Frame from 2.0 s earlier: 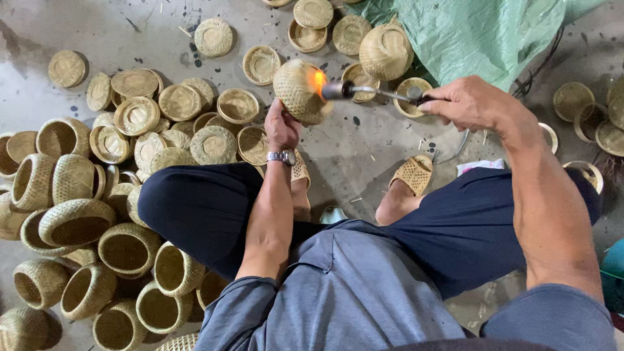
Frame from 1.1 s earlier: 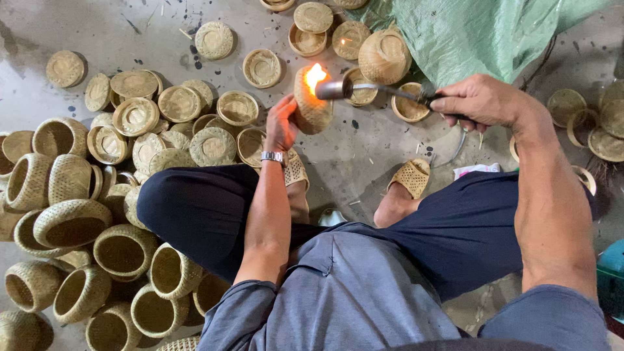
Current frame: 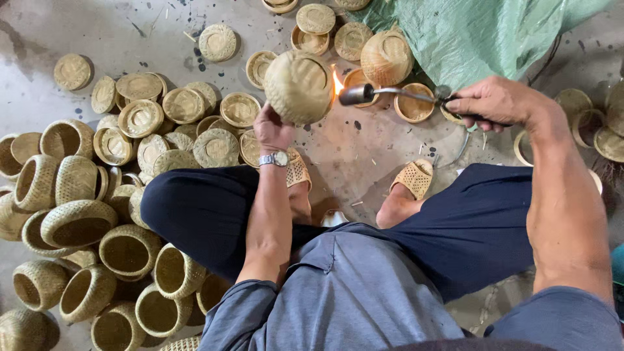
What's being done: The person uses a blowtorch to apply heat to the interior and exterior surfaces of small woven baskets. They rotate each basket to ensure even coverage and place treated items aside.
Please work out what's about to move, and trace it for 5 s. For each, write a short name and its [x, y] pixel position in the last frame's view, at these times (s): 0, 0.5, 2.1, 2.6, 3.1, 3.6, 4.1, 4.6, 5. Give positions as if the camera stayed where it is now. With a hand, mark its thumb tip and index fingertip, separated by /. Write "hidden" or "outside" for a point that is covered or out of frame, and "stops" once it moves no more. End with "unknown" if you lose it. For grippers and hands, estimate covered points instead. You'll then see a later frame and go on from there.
gas blowtorch: [409, 94] [387, 95] hidden hidden hidden [496, 30] outside [504, 19] [454, 68]
round woven basket: [298, 87] [294, 101] [171, 99] outside [64, 285] stops
round woven basket: [387, 58] [387, 58] [387, 58] [387, 58] [387, 58] [387, 58] [371, 62] [323, 83] [339, 149]
left hand: [267, 100]/[276, 91] [284, 97]/[284, 94] [202, 80]/[197, 78] [77, 262]/[21, 265] [116, 152]/[87, 133] [356, 95]/[354, 74] [359, 66]/[337, 77] [326, 110]/[297, 92] [329, 168]/[339, 151]
right hand: [450, 106]/[458, 123] [430, 108]/[421, 107] unknown

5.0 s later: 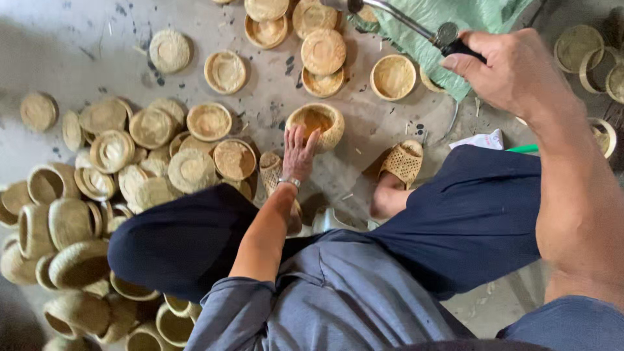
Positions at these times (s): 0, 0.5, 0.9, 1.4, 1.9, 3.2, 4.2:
gas blowtorch: [419, 29] [351, 111] [329, 111] [323, 109] [312, 110] [299, 98] [305, 83]
round woven basket: [315, 128] [292, 112] [292, 112] [292, 112] [292, 112] [292, 112] [269, 104]
left hand: [310, 147]/[316, 128] [297, 143]/[285, 127] [293, 122]/[279, 120] [279, 123]/[283, 117] [265, 124]/[273, 120] [255, 138]/[272, 136] [292, 125]/[289, 118]
right hand: [448, 61]/[460, 40] [376, 124]/[383, 112] [351, 127]/[364, 115] [339, 125]/[354, 117] [330, 124]/[346, 116] [317, 110]/[334, 101] [324, 98]/[342, 89]

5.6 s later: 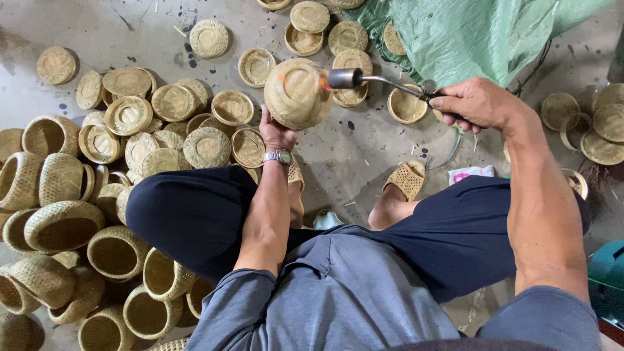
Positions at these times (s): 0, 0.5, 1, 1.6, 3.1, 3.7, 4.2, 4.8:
gas blowtorch: [398, 85] [388, 98] [386, 102] [397, 88] hidden [431, 33] [478, 46] [476, 55]
round woven basket: [297, 94] [300, 92] [296, 96] [312, 112] hidden hidden hidden hidden
shallow woven lid: [352, 64] [352, 64] [352, 64] [352, 64] [352, 64] [352, 64] [352, 64] [349, 88]
left hand: [262, 105]/[279, 92] [267, 99]/[282, 89] [276, 97]/[288, 88] [288, 102]/[297, 100] [145, 252]/[102, 253] [122, 132]/[104, 113] [332, 115]/[326, 91] [336, 91]/[316, 79]
right hand: [433, 105]/[436, 117] [423, 111]/[420, 118] [417, 115]/[416, 120] [431, 101]/[434, 116] unknown

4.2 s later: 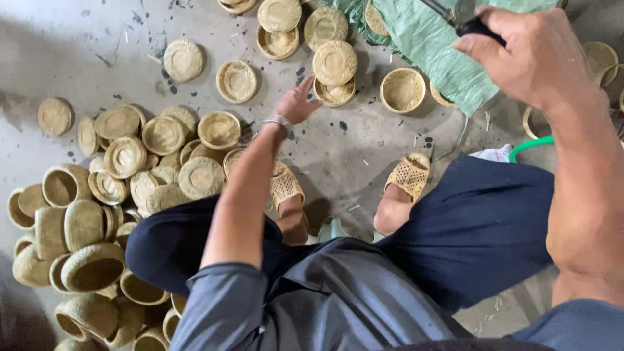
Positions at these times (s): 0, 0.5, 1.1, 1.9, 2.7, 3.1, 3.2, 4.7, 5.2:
gas blowtorch: [449, 15] [455, 19] [385, 88] [361, 84] [343, 80] [334, 90] [338, 79] [311, 89] [310, 86]
shallow woven lid: [334, 62] [334, 66] [285, 120] [290, 112] [293, 82] [290, 84] [289, 90] [298, 108] [291, 107]
left hand: [319, 100]/[308, 75] [321, 70]/[299, 60] [280, 131]/[273, 126] [289, 120]/[281, 133] [291, 96]/[287, 102] [290, 107]/[284, 105] [288, 111]/[283, 108] [280, 136]/[272, 130] [292, 123]/[294, 131]
right hand: [460, 42]/[479, 33] [479, 57]/[500, 32] [411, 106]/[422, 107] [380, 97]/[393, 95] [371, 98]/[377, 104] [362, 102]/[373, 112] [364, 100]/[373, 108] [333, 102]/[349, 108] [326, 101]/[339, 95]

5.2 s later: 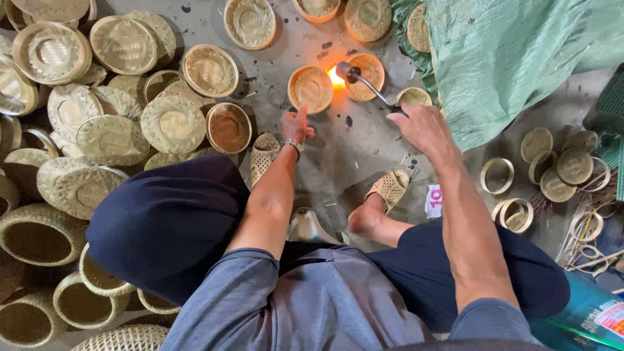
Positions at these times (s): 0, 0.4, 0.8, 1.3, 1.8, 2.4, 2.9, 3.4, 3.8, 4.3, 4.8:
gas blowtorch: [375, 93] [363, 88] [361, 88] [383, 102] [427, 92] [357, 71] [287, 45] [298, 16] [368, 32] [370, 60] [390, 81]
shallow woven lid: [310, 90] [309, 76] [305, 85] [307, 80] [227, 66] [12, 129] stops
shallow woven lid: [250, 22] [250, 22] [250, 22] [250, 22] [250, 22] [250, 22] [250, 22] [250, 22] [260, 45] [288, 51] [302, 53]
left hand: [303, 106]/[299, 115] [274, 93]/[266, 89] [294, 99]/[281, 96] [289, 89]/[282, 86] [247, 95]/[240, 95] [314, 123]/[310, 122] [306, 119]/[301, 117] [292, 86]/[289, 73] [267, 69]/[268, 59] [278, 53]/[281, 49] [275, 61]/[277, 52]
right hand: [388, 117]/[398, 116] [375, 113]/[387, 114] [371, 110]/[386, 110] [415, 132]/[416, 147] [460, 138]/[462, 142] [386, 98]/[394, 105] [310, 60]/[320, 60] [316, 41]/[327, 40] [386, 67]/[392, 81] [402, 88]/[404, 105] [416, 111]/[417, 128]

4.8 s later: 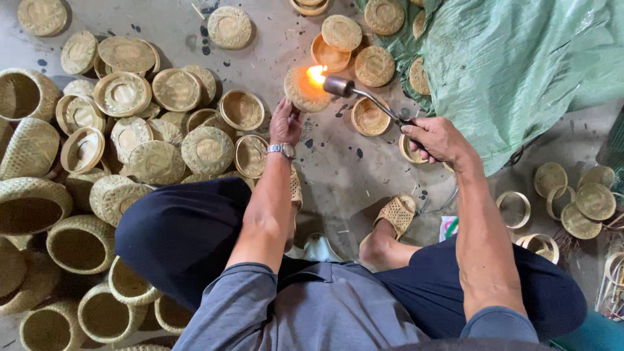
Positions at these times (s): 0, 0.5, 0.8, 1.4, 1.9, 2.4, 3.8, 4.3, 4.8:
gas blowtorch: [380, 105] [382, 102] [356, 101] [336, 116] [312, 117] [297, 122] [375, 114] [380, 90] [358, 97]
shallow woven lid: [307, 89] [185, 70] [58, 117] stops
shallow woven lid: [241, 109] [241, 109] [242, 111] [261, 125] [261, 125] [261, 125] [300, 99] [123, 90] [104, 102]
left hand: [288, 100]/[291, 93] [216, 101]/[217, 94] [255, 119]/[245, 116] [301, 155]/[305, 145] [297, 166]/[299, 161] [295, 157]/[295, 152] [283, 105]/[286, 100] [204, 124]/[203, 125] [241, 164]/[226, 170]
right hand: [405, 129]/[409, 144] [404, 124]/[405, 132] [383, 124]/[388, 135] [357, 132]/[363, 140] [322, 132]/[334, 127] [309, 135]/[320, 133] [395, 135]/[405, 150] [398, 120]/[401, 129] [382, 123]/[383, 128]

